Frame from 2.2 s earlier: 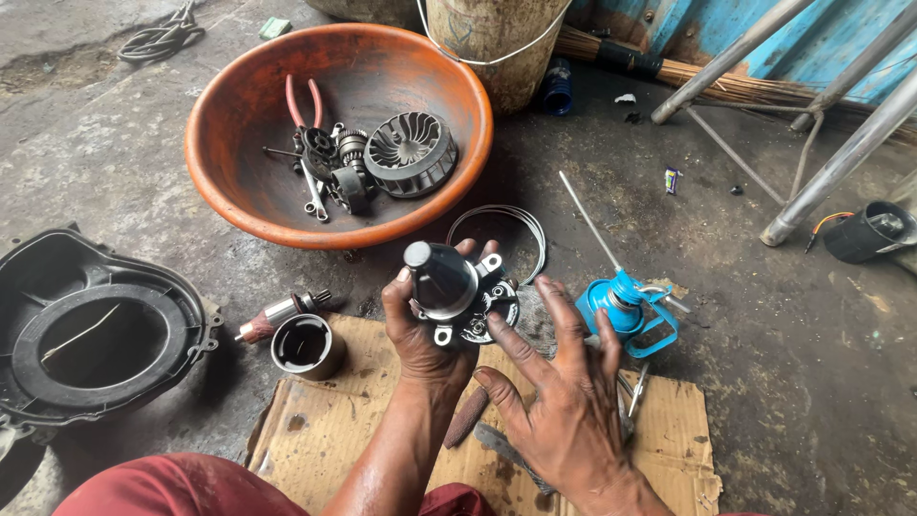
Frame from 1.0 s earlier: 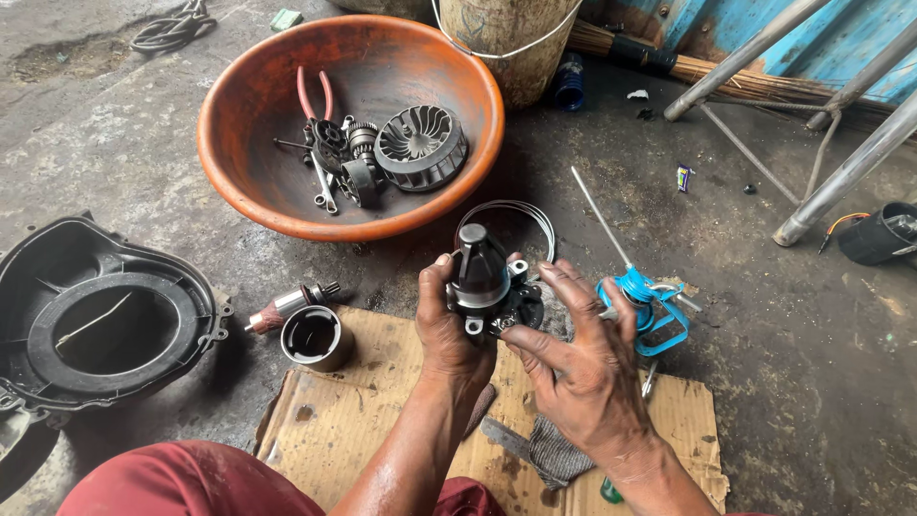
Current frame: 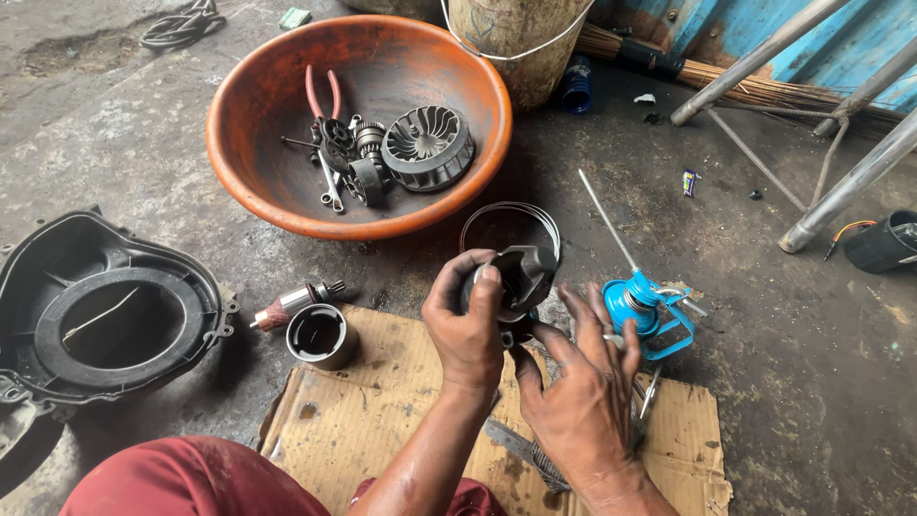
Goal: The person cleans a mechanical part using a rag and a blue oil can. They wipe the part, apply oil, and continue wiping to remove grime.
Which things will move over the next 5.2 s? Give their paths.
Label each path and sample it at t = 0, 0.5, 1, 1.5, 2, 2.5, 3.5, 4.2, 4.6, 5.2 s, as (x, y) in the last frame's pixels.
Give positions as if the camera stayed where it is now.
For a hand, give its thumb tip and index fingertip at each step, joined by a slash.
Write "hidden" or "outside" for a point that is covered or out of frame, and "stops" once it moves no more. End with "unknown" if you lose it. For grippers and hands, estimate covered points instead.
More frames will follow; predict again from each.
black and silver starter motor housing: (513, 287) (490, 286) (517, 289) (495, 306) (508, 312) (476, 284) (476, 285) (472, 275) (501, 280) (514, 310)
grey knitted rag: (549, 463) (549, 463) (549, 463) (549, 463) (549, 463) (549, 463) (528, 327) (529, 347) (527, 307) (539, 364)
left hand: (487, 270)/(489, 259) (436, 265)/(475, 249) (472, 260)/(520, 256) (487, 298)/(488, 268) (488, 318)/(510, 270) (451, 279)/(471, 250) (433, 263)/(471, 260) (409, 270)/(455, 245) (487, 289)/(500, 274) (505, 302)/(505, 301)
right hand: (521, 365)/(533, 336) (510, 358)/(498, 333) (544, 333)/(551, 302) (531, 358)/(524, 309) (589, 320)/(580, 305) (587, 315)/(590, 299) (574, 327)/(561, 307) (622, 298)/(608, 309) (526, 348)/(545, 283) (546, 331)/(549, 302)

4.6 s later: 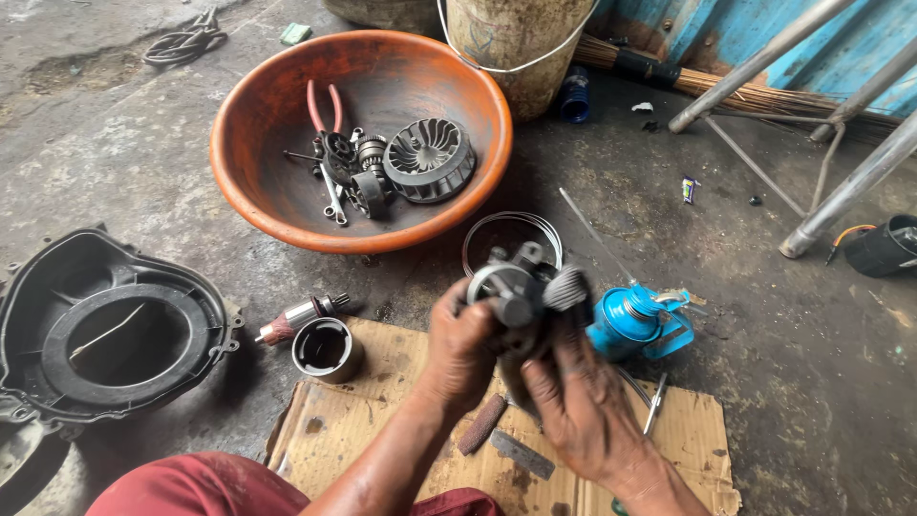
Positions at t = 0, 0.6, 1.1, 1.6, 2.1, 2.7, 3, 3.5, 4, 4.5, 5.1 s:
black and silver starter motor housing: (510, 295) (523, 324) (519, 313) (522, 321) (527, 333) (522, 325) (500, 310) (510, 305) (524, 321) (533, 322) (537, 356)
grey knitted rag: (545, 333) (555, 387) (576, 376) (555, 388) (563, 395) (568, 395) (580, 373) (575, 307) (567, 386) (550, 389) (601, 359)
left hand: (497, 304)/(509, 289) (514, 317)/(514, 316) (496, 309)/(512, 300) (516, 320)/(514, 311) (516, 324)/(517, 320) (507, 316)/(513, 311) (458, 304)/(493, 289) (494, 308)/(508, 286) (508, 310)/(511, 309) (536, 337)/(529, 312) (530, 372)/(522, 338)
right hand: (536, 364)/(554, 298) (555, 345)/(558, 317) (620, 320)/(605, 292) (565, 344)/(558, 323) (587, 344)/(589, 314) (597, 352)/(572, 314) (608, 322)/(598, 307) (555, 340)/(565, 298) (557, 334)/(565, 312) (556, 372)/(562, 326) (587, 363)/(582, 318)

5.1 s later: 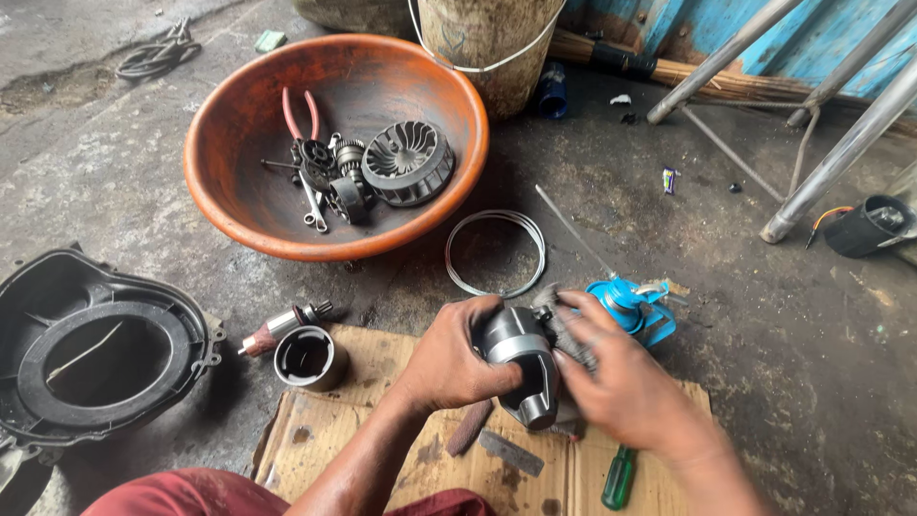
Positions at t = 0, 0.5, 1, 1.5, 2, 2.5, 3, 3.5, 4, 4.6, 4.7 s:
black and silver starter motor housing: (516, 353) (516, 344) (525, 353) (472, 299) (515, 341) (511, 339) (492, 312) (501, 318) (485, 291) (503, 309) (491, 294)
grey knitted rag: (566, 353) (558, 366) (556, 396) (542, 374) (551, 405) (558, 351) (592, 351) (541, 369) (579, 335) (551, 354) (567, 337)
left hand: (508, 369)/(500, 336) (516, 355)/(502, 329) (532, 362)/(513, 343) (475, 317)/(465, 297) (520, 355)/(497, 317) (496, 343)/(501, 319) (465, 302)/(492, 296) (494, 303)/(497, 303) (458, 280)/(467, 271) (494, 294)/(498, 287) (459, 288)/(485, 275)
right hand: (566, 357)/(561, 313) (562, 352)/(549, 312) (573, 363)/(547, 314) (580, 340)/(559, 321) (554, 328)/(540, 292) (577, 326)/(566, 307) (660, 282)/(646, 269) (552, 322)/(555, 293) (615, 288)/(621, 266) (564, 310)/(557, 289) (609, 294)/(590, 279)

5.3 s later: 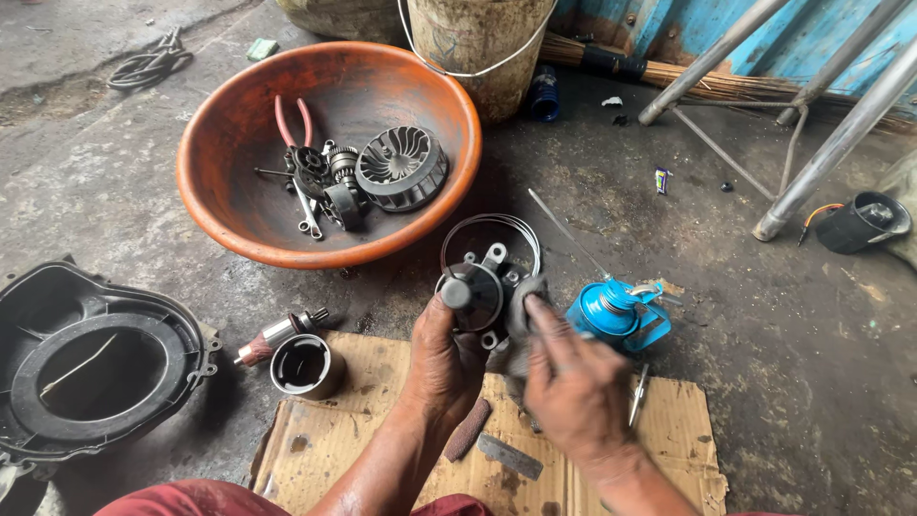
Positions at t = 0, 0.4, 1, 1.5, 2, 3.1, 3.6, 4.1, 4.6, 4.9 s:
black and silver starter motor housing: (477, 297) (487, 304) (484, 299) (491, 297) (471, 292) (471, 292) (491, 300) (537, 334) (541, 350) (551, 354)
grey knitted rag: (521, 340) (530, 354) (536, 368) (530, 331) (516, 314) (517, 318) (518, 364) (547, 373) (546, 395) (546, 408)
left hand: (447, 290)/(477, 276) (473, 306)/(486, 292) (442, 296)/(478, 274) (460, 293)/(481, 284) (425, 284)/(467, 270) (445, 292)/(477, 282) (474, 299)/(489, 291) (529, 342)/(506, 263) (543, 335)/(538, 313) (520, 317)/(538, 304)
right hand: (533, 338)/(536, 297) (542, 336)/(554, 287) (544, 312)/(557, 285) (528, 329)/(538, 313) (523, 339)/(524, 311) (515, 354)/(511, 316) (535, 346)/(529, 317) (567, 316)/(574, 278) (574, 303)/(571, 289) (583, 311)/(581, 290)

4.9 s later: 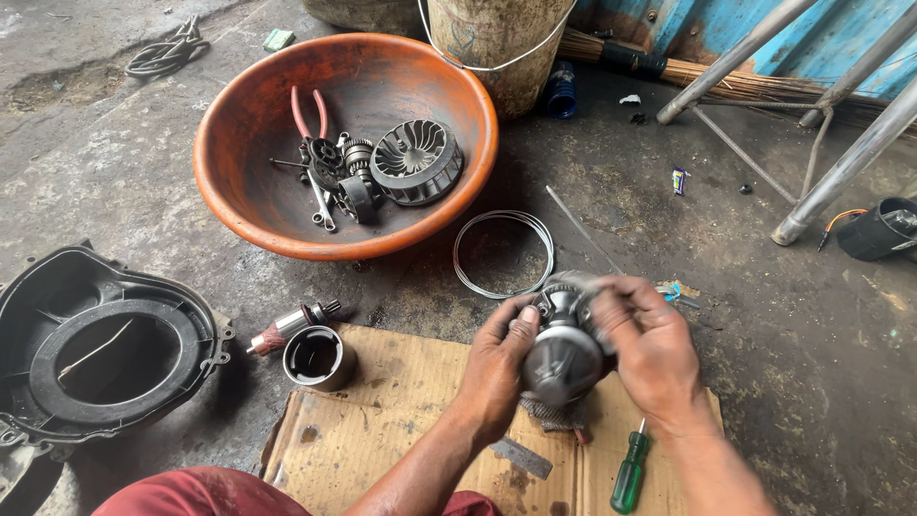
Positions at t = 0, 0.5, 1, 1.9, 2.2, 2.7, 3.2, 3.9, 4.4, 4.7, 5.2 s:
black and silver starter motor housing: (562, 348) (574, 351) (557, 356) (528, 387) (531, 381) (525, 356) (502, 328) (478, 305) (492, 319) (501, 325) (489, 321)
grey knitted rag: (556, 403) (555, 401) (640, 313) (572, 371) (567, 360) (561, 355) (598, 357) (551, 386) (543, 373) (554, 383) (545, 363)
left hand: (531, 310)/(550, 298) (540, 314)/(555, 299) (537, 314)/(548, 304) (539, 326)/(544, 328) (541, 325)/(552, 326) (513, 294)/(529, 298) (477, 276)/(501, 282) (447, 256)/(474, 258) (470, 264)/(493, 270) (474, 267)/(495, 269) (467, 263)/(491, 268)
right hand: (596, 306)/(594, 285) (595, 316)/(590, 295) (648, 284)/(624, 272) (563, 339)/(563, 330) (562, 327)/(566, 319) (556, 330)/(564, 301) (620, 299)/(635, 287) (582, 366)/(575, 348) (543, 342)/(526, 318) (574, 336)/(569, 319) (534, 347)/(539, 305)

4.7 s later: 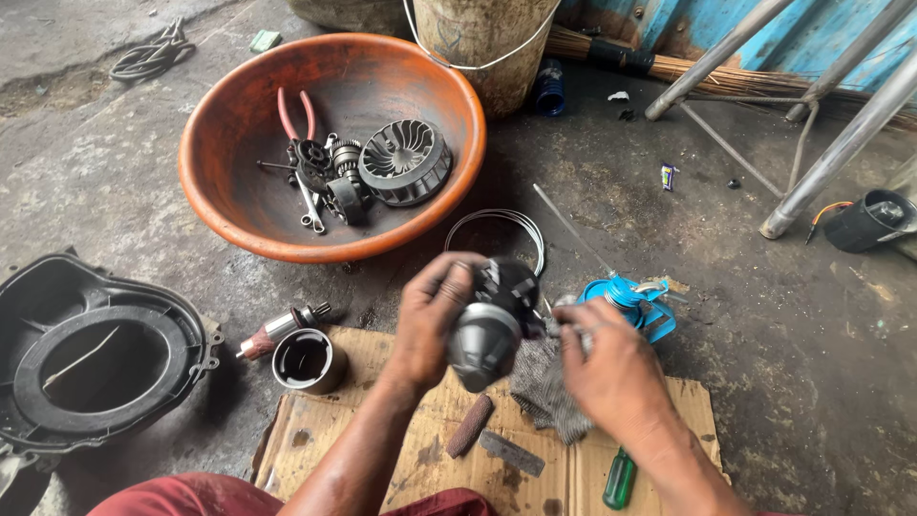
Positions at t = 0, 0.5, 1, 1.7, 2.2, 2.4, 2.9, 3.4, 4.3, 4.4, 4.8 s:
black and silver starter motor housing: (491, 324) (479, 320) (479, 311) (500, 347) (510, 368) (515, 370) (525, 382) (525, 390) (517, 385) (523, 383) (531, 386)
grey knitted rag: (546, 381) (535, 361) (545, 354) (574, 355) (576, 369) (562, 365) (557, 391) (557, 395) (551, 400) (559, 386) (577, 370)
left hand: (464, 267)/(485, 268) (457, 263)/(481, 268) (442, 255)/(474, 258) (486, 275)/(502, 274) (509, 297)/(513, 301) (512, 298)/(516, 301) (524, 318)/(512, 294) (522, 305)/(508, 288) (527, 306)/(499, 264) (534, 312)/(510, 264) (522, 314)/(516, 269)
right hand: (565, 334)/(560, 317) (524, 346)/(529, 303) (562, 311)/(550, 321) (584, 296)/(593, 280) (569, 320)/(574, 316) (551, 317)/(551, 305) (564, 359)/(538, 338) (540, 325)/(536, 310) (545, 355)/(539, 339) (543, 351)/(537, 338) (584, 315)/(558, 308)

